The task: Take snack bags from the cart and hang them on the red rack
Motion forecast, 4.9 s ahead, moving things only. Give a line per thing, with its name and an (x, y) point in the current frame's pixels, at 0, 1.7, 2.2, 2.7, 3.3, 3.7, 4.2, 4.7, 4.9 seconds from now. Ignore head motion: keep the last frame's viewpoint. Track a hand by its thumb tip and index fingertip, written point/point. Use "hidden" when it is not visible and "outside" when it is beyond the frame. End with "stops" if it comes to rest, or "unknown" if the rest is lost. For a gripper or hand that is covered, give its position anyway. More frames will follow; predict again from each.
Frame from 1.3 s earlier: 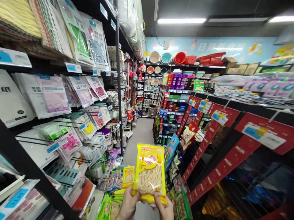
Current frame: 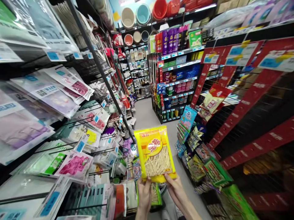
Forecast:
yellow snack bag: (155, 154) (179, 147) (181, 146) (183, 146) (180, 145) (183, 149) (187, 151) (185, 151) (184, 150)
right hand: (165, 176)/(163, 171) (189, 163)/(180, 158) unknown

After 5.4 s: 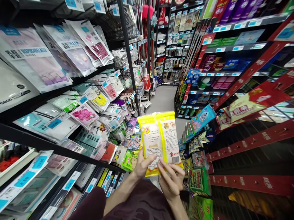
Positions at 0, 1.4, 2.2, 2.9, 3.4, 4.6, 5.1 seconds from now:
yellow snack bag: (160, 143) (162, 141) (165, 142) (173, 144) (163, 143) (160, 142) (159, 142)
left hand: (155, 154)/(154, 144) (155, 153)/(156, 145) (160, 152)/(158, 143) (168, 152)/(166, 144) (159, 148)/(159, 143) (154, 146)/(154, 141) (154, 149)/(154, 143)
right hand: (162, 170)/(159, 165) (163, 166)/(160, 164) (166, 167)/(163, 164) (174, 170)/(171, 165) (166, 168)/(162, 163) (163, 165)/(159, 161) (161, 166)/(157, 160)

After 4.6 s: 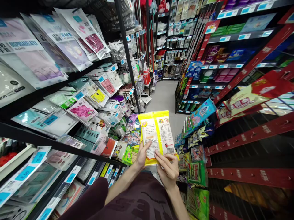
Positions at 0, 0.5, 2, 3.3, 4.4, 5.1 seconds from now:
left hand: (151, 141)/(151, 136) (151, 144)/(151, 138) (146, 147)/(149, 135) (145, 146)/(147, 136) (142, 140)/(150, 136) (143, 139)/(150, 135)
right hand: (160, 159)/(155, 155) (158, 160)/(154, 155) (158, 158)/(153, 153) (155, 159)/(150, 154) (154, 159)/(149, 154) (154, 160)/(147, 159)

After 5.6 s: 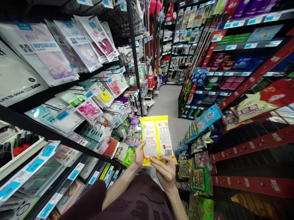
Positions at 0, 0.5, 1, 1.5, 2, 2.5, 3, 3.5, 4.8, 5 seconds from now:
yellow snack bag: (157, 140) (156, 140) (157, 142) (163, 146) (166, 145) (164, 142) (165, 141) (164, 142) (163, 140) (163, 141)
left hand: (146, 141)/(154, 137) (144, 144)/(151, 139) (146, 146)/(152, 140) (149, 149)/(153, 144) (152, 147)/(156, 144) (150, 144)/(154, 140) (152, 142)/(155, 140) (154, 141)/(158, 140) (159, 151)/(152, 137) (158, 151)/(151, 137)
right hand: (157, 164)/(150, 162) (158, 167)/(150, 166) (157, 170)/(151, 168) (179, 167)/(187, 157) (172, 160)/(173, 156) (169, 155)/(170, 152) (175, 152)/(171, 150) (176, 151)/(170, 148) (168, 151)/(166, 149) (167, 151)/(165, 149)

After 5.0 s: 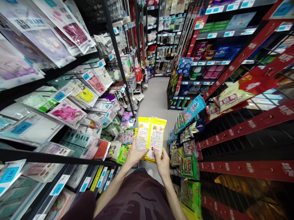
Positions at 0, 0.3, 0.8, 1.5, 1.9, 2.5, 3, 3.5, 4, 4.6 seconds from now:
yellow snack bag: (151, 139) (151, 139) (151, 138) (149, 139) (149, 141) (147, 141) (152, 149) (146, 152) (141, 160) (154, 176)
left hand: (147, 150)/(139, 136) (146, 150)/(137, 134) (149, 156)/(143, 137) (143, 159)/(146, 142) (141, 162)/(146, 144) (145, 156)/(145, 149) (145, 167)/(148, 155) (134, 162)/(137, 156) (130, 161)/(132, 155) (133, 166)/(137, 166)
right hand: (155, 150)/(155, 147) (154, 150)/(154, 146) (153, 149)/(154, 146) (152, 150)/(152, 147) (152, 152)/(152, 149) (147, 158)/(147, 148) (160, 151)/(159, 146) (161, 149)/(165, 145) (153, 167)/(153, 163) (161, 180)/(162, 179)

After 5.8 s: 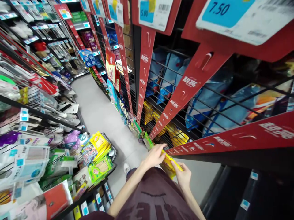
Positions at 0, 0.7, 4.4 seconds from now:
yellow snack bag: (169, 163) (167, 162) (128, 164)

